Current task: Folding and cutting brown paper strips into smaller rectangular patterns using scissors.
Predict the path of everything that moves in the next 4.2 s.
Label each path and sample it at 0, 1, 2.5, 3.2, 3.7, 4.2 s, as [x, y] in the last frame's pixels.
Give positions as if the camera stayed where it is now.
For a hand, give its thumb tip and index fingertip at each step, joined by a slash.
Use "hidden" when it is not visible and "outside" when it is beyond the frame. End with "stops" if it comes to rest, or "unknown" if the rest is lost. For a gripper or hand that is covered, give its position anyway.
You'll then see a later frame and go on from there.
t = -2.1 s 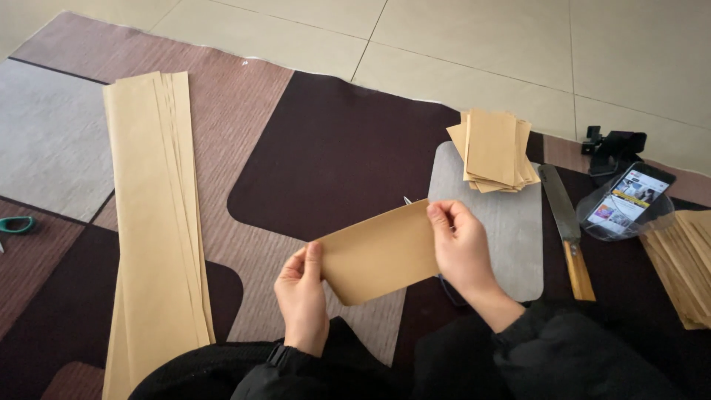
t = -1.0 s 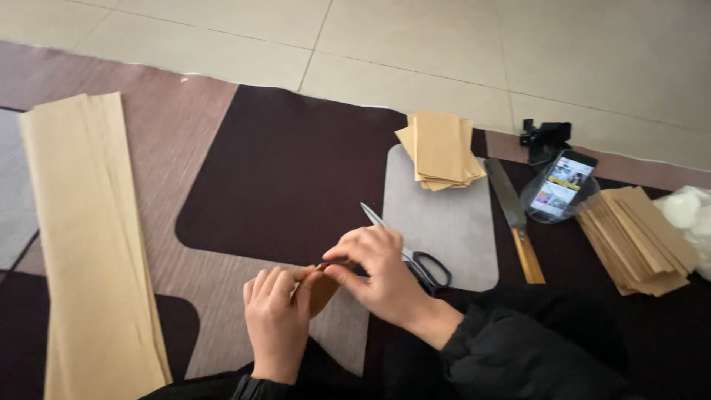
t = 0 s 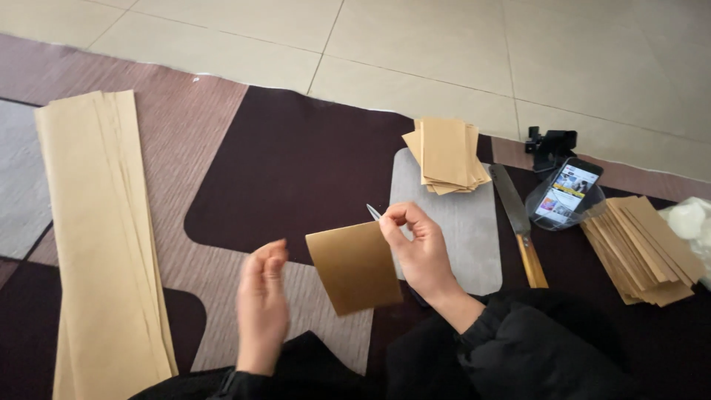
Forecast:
small folded brown paper piece: [354, 268] [272, 327] [284, 306] [273, 305] stops
large navy-handled scissors: [405, 253] [400, 256] [347, 313] [344, 318] [339, 313] [339, 309]
left hand: [278, 261]/[283, 251] [243, 269]/[266, 258] [261, 253]/[286, 255] [257, 254]/[271, 250] stops
right hand: [383, 226]/[382, 230] [404, 282]/[414, 282] [392, 341]/[354, 351] [368, 342]/[366, 357] [363, 328]/[357, 355] [361, 326]/[359, 349]

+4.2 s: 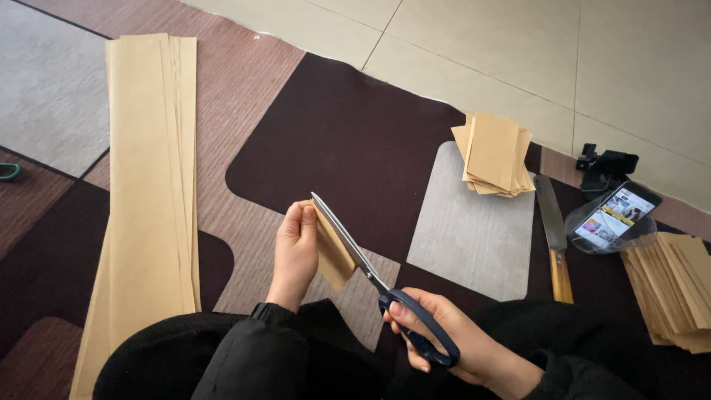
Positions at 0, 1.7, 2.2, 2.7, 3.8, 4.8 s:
small folded brown paper piece: [333, 251] [501, 133] [490, 121] stops
large navy-handled scissors: [375, 280] [438, 207] stops
brown paper strip: [146, 191] [146, 191] [148, 193] [312, 166] [309, 225] [376, 240]
right hand: [397, 300]/[389, 322] [504, 167]/[527, 170] [444, 183]/[445, 175] [404, 197]/[388, 210] [400, 277]/[390, 262] [404, 194]/[440, 160]

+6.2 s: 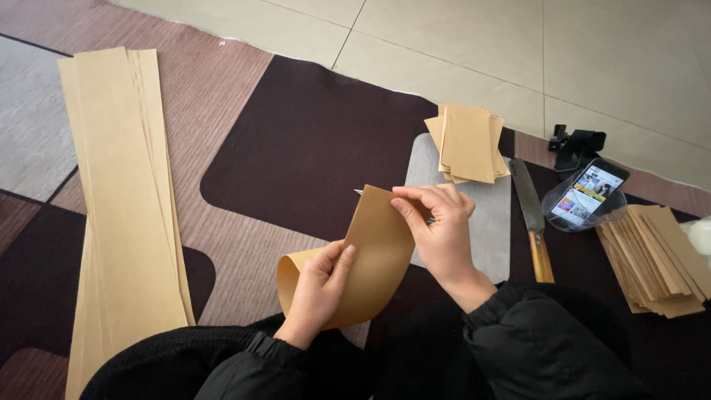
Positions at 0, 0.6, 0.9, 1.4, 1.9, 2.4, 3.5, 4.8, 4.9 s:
brown paper strip: [367, 261] [364, 261] [365, 260] [415, 218] [381, 203] [363, 199] [364, 239] [355, 263] [344, 252]
left hand: [351, 254]/[362, 245] [350, 254]/[359, 243] [352, 252]/[362, 243] [324, 271]/[319, 269] [245, 222]/[256, 218] [218, 205]/[226, 219] [316, 235]/[321, 231] [308, 231]/[305, 204] [285, 220]/[297, 206]
right hand: [391, 205]/[391, 196] [390, 203]/[393, 188] [391, 196]/[387, 191] [526, 150]/[524, 148] [518, 152]/[510, 150] [491, 154]/[492, 151] [368, 210]/[371, 214] [371, 222]/[371, 225] [377, 214]/[372, 220]

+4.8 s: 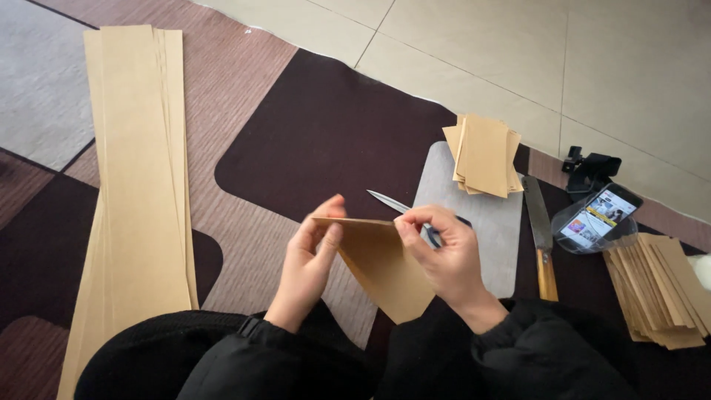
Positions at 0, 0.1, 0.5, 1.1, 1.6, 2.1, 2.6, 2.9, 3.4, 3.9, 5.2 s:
large navy-handled scissors: [422, 220] [422, 220] [426, 225] [402, 223] [400, 267] [376, 291] [373, 285] [375, 287] [370, 283] [372, 277] [409, 238]
brown paper strip: [380, 264] [369, 252] [318, 252] [294, 240] [247, 200] [270, 200] [275, 203] [277, 205] [307, 219] [321, 228] [328, 213]
left hand: [336, 228]/[334, 202] [313, 216]/[324, 203] [260, 200]/[279, 196] [234, 180]/[258, 189] [174, 174]/[202, 172] [222, 169]/[246, 178] [230, 173]/[252, 178] [232, 174]/[253, 179] [278, 193]/[285, 202] [303, 204]/[308, 213] [315, 215]/[314, 201]
right hand: [400, 225]/[399, 228] [406, 218]/[400, 223] [441, 241]/[447, 226] [414, 238]/[417, 240] [431, 290]/[395, 291] [419, 310]/[383, 329] [420, 305]/[383, 322] [419, 307]/[386, 327] [415, 301]/[382, 327] [424, 284]/[391, 327] [394, 244]/[405, 210]

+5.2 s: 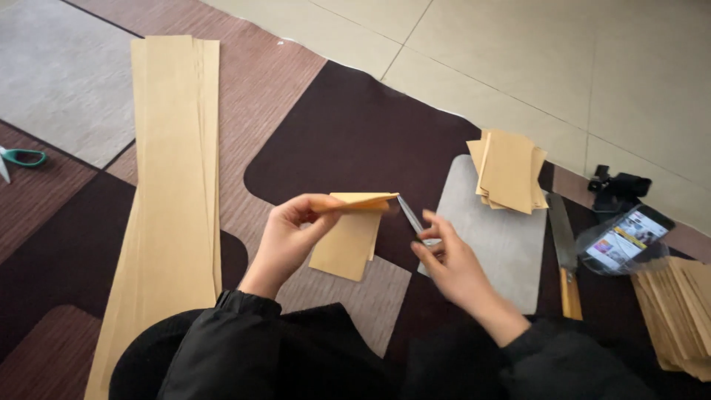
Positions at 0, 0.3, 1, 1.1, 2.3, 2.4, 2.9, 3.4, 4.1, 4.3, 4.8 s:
brown paper strip: [353, 217] [383, 229] [511, 164] [502, 167] [391, 258] [392, 258] [411, 277] [441, 243] [385, 239] [388, 245] [401, 279]
left hand: [341, 219]/[341, 205] [370, 259]/[372, 249] [365, 246]/[381, 245] [365, 245]/[386, 245] [370, 234]/[372, 229] [374, 237]/[373, 233] [403, 261]/[403, 255] [395, 267]/[391, 261] [318, 213]/[323, 218] [340, 215]/[340, 222] [405, 253]/[390, 254]
right hand: [415, 251]/[426, 219] [414, 241]/[403, 230] [529, 196]/[509, 190] [530, 193]/[511, 189] [410, 258]/[415, 253] [410, 256]/[424, 239] [422, 235]/[416, 229] [483, 204]/[481, 201] [440, 219]/[438, 216] [445, 222]/[448, 218] [409, 238]/[411, 243]

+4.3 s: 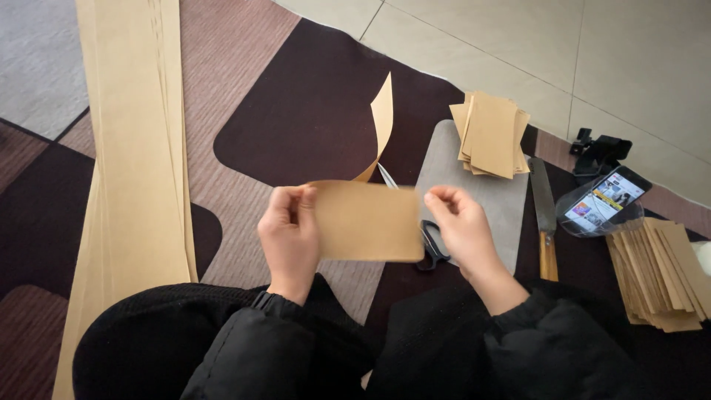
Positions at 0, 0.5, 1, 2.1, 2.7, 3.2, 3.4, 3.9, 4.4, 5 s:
large navy-handled scissors: [413, 220] [413, 220] [413, 220] [382, 211] [425, 224] [368, 264] [370, 271] [374, 278] [373, 281] [368, 266]
brown paper strip: [364, 221] [378, 256] [382, 206] [298, 233] [282, 227] [277, 218] [277, 216] [274, 214] [275, 214] [318, 222]
brown paper half-strip: [377, 159] [377, 159] [377, 159] [333, 150] [312, 232] stops
left hand: [312, 191]/[313, 198] [383, 229]/[366, 230] [346, 204]/[331, 182] [249, 183]/[272, 179] [221, 188]/[243, 178] [220, 179]/[243, 170] [216, 177]/[240, 169] [213, 175]/[238, 166] [214, 176]/[237, 166] [286, 177]/[305, 180]
right hand: [424, 196]/[428, 192] [385, 213]/[388, 218] [425, 188]/[420, 190] [402, 241]/[396, 235] [457, 202]/[428, 233] [430, 296]/[386, 297] [435, 300]/[390, 307] [442, 298]/[394, 311] [436, 302]/[393, 307] [423, 294]/[380, 290]

